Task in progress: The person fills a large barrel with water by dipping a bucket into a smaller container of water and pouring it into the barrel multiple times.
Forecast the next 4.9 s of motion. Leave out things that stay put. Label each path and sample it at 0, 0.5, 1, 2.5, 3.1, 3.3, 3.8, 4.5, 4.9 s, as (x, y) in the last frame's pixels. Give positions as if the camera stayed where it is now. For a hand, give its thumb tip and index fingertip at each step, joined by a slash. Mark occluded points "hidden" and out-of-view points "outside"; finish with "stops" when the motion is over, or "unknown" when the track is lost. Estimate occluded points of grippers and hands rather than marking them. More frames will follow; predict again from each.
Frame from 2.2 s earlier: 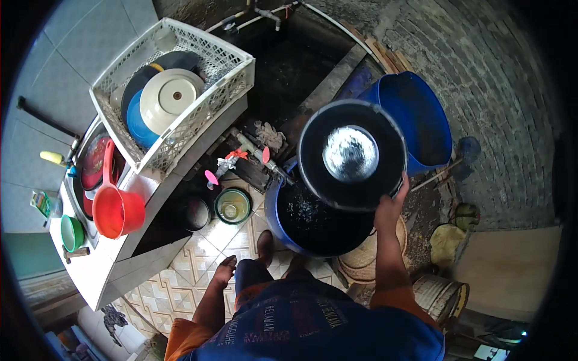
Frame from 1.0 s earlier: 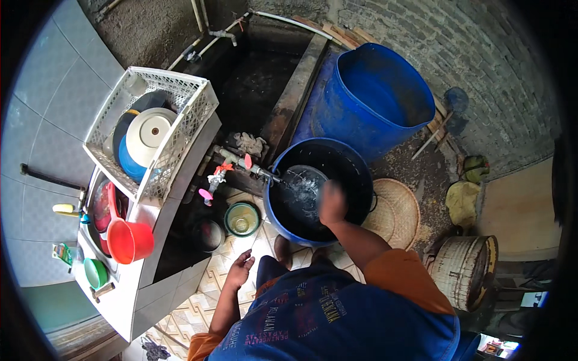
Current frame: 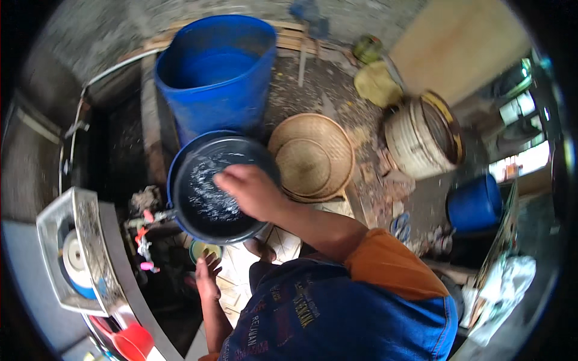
black plastic bucket with wire handle: (225, 190) (336, 188) (377, 172) (457, 126) (458, 114) (461, 109) (468, 104) (424, 118) (339, 140)
left hand: (199, 259)/(206, 251) (212, 261)/(224, 246) (313, 200)/(313, 198) (456, 109)/(454, 109) (466, 113)/(465, 112) (470, 115)/(469, 114) (478, 127)/(479, 124) (425, 113)/(422, 112) (285, 196)/(287, 195)
right hand: (219, 176)/(226, 186) (308, 197)/(306, 211) (410, 156)/(402, 167) (472, 118)/(468, 125) (472, 132)/(469, 136) (472, 137)/(469, 140) (465, 149)/(462, 146) (438, 135)/(428, 123) (382, 122)/(371, 106)

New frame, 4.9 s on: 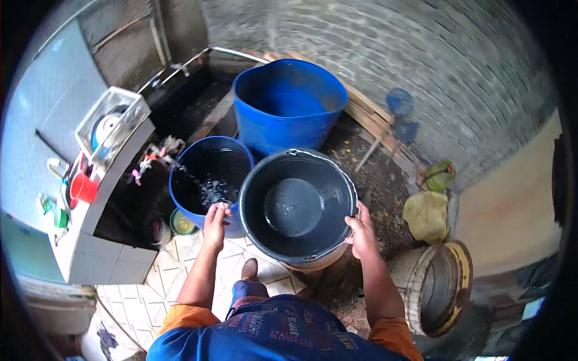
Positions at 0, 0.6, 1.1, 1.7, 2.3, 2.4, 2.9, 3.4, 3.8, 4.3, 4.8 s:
black plastic bucket with wire handle: (297, 206) (206, 173) (216, 178) (214, 186) (216, 178) (214, 177) (199, 152) (276, 200) (356, 263) (436, 288) (443, 286)
left hand: (221, 204)/(227, 208) (187, 203)/(177, 207) (187, 205)/(176, 205) (188, 206)/(177, 205) (186, 205)/(176, 205) (186, 205)/(176, 205) (179, 204)/(173, 202) (192, 205)/(188, 199) (300, 224)/(303, 233) (412, 266)/(412, 261) (447, 267)/(446, 260)
right hand: (348, 218)/(356, 201) (231, 168)/(234, 145) (236, 184)/(227, 165) (230, 197)/(225, 175) (217, 176)/(223, 179) (219, 168)/(223, 173) (200, 145)/(202, 158) (263, 190)/(265, 204) (378, 258)/(371, 267) (460, 288)/(449, 295) (462, 295)/(456, 300)

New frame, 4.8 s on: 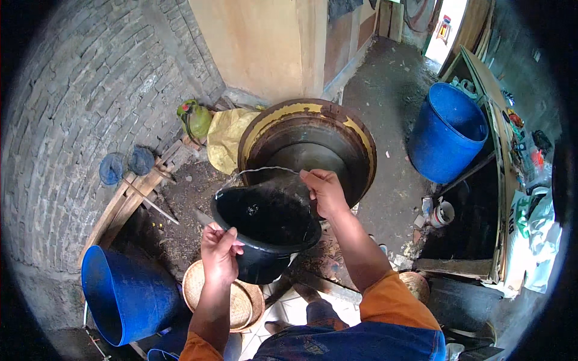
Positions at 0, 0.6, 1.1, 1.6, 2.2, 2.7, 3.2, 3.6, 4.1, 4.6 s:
black plastic bucket with wire handle: (265, 232) (243, 208) (233, 175) (226, 214) (182, 334) outside outside outside outside outside
left hand: (233, 229)/(223, 228) (242, 181)/(232, 180) (277, 156)/(266, 152) (203, 218)/(192, 213) outside outside outside outside stops
right hand: (302, 172)/(308, 186) (316, 170)/(317, 184) (323, 177)/(318, 191) (302, 197)/(298, 210) (203, 310)/(194, 289) (162, 360)/(151, 345) outside/(152, 358) (180, 356)/(166, 357) (197, 359)/(184, 360) outside

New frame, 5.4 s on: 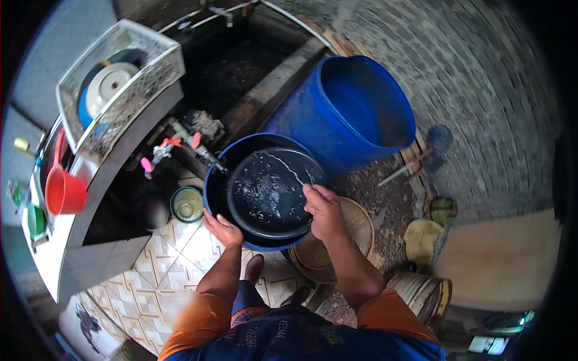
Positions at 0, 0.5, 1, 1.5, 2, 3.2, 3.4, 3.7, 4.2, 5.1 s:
black plastic bucket with wire handle: (277, 193) (384, 249) (424, 305) (439, 316) (445, 319) (462, 293) (462, 294) (454, 295) (433, 278) (277, 194)
left hand: (218, 215)/(204, 209) (211, 208)/(196, 202) (333, 252)/(342, 255) (430, 297)/(431, 294) (453, 303)/(454, 300) (460, 311)/(462, 310) (457, 319)/(460, 317) (466, 288)/(468, 287) (445, 274)/(442, 266) (219, 208)/(204, 207)
right hand: (307, 188)/(305, 199) (392, 248)/(378, 260) (426, 306)/(417, 306) (451, 324)/(444, 324) (449, 328)/(445, 331) (425, 319)/(425, 318) (420, 317)/(422, 315) (426, 319)/(424, 316) (423, 291)/(428, 275) (329, 193)/(341, 165)

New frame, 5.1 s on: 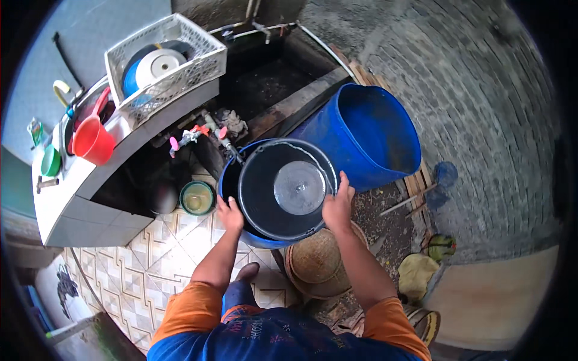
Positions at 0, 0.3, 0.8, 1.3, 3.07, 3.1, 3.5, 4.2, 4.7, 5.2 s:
black plastic bucket with wire handle: (288, 190) (282, 198) (280, 191) (268, 196) (377, 327) (376, 332) (364, 343) (407, 349) (432, 354) (436, 351)
left hand: (231, 198)/(218, 195) (235, 203)/(221, 196) (235, 206)/(221, 198) (237, 206)/(221, 198) (273, 249)/(284, 250) (282, 258)/(292, 260) (332, 310)/(334, 314) (394, 326)/(395, 323) (437, 338)/(436, 335) (445, 338)/(446, 335)
right hand: (333, 198)/(348, 174) (307, 201)/(317, 178) (293, 204)/(292, 182) (279, 215)/(283, 193) (382, 318)/(369, 320) (381, 323)/(369, 325) (388, 350)/(380, 352) (426, 356)/(415, 359) (445, 358)/(437, 359) (439, 356)/(433, 358)

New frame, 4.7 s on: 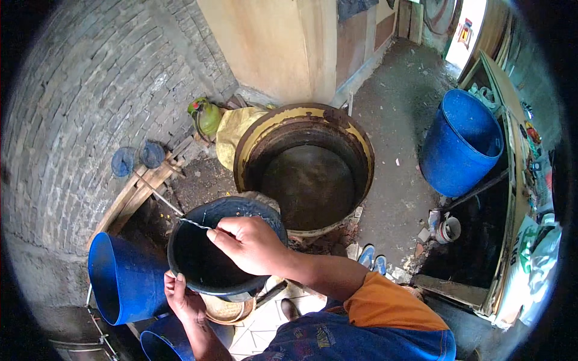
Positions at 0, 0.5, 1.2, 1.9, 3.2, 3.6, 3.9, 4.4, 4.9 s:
black plastic bucket with wire handle: (227, 247) (243, 201) (233, 178) (202, 236) (187, 356) (170, 349) (152, 357) (164, 357) (172, 343)
left hand: (181, 274)/(179, 274) (201, 214)/(194, 216) (240, 182)/(230, 181) (167, 252)/(162, 254) outside outside outside outside outside
right hand: (212, 234)/(228, 243) (261, 179)/(267, 193) (295, 190)/(290, 203) (270, 236)/(263, 243) (189, 340)/(186, 326) (177, 335)/(165, 319) (148, 346)/(137, 333) (155, 347)/(144, 340) (173, 337)/(162, 336)

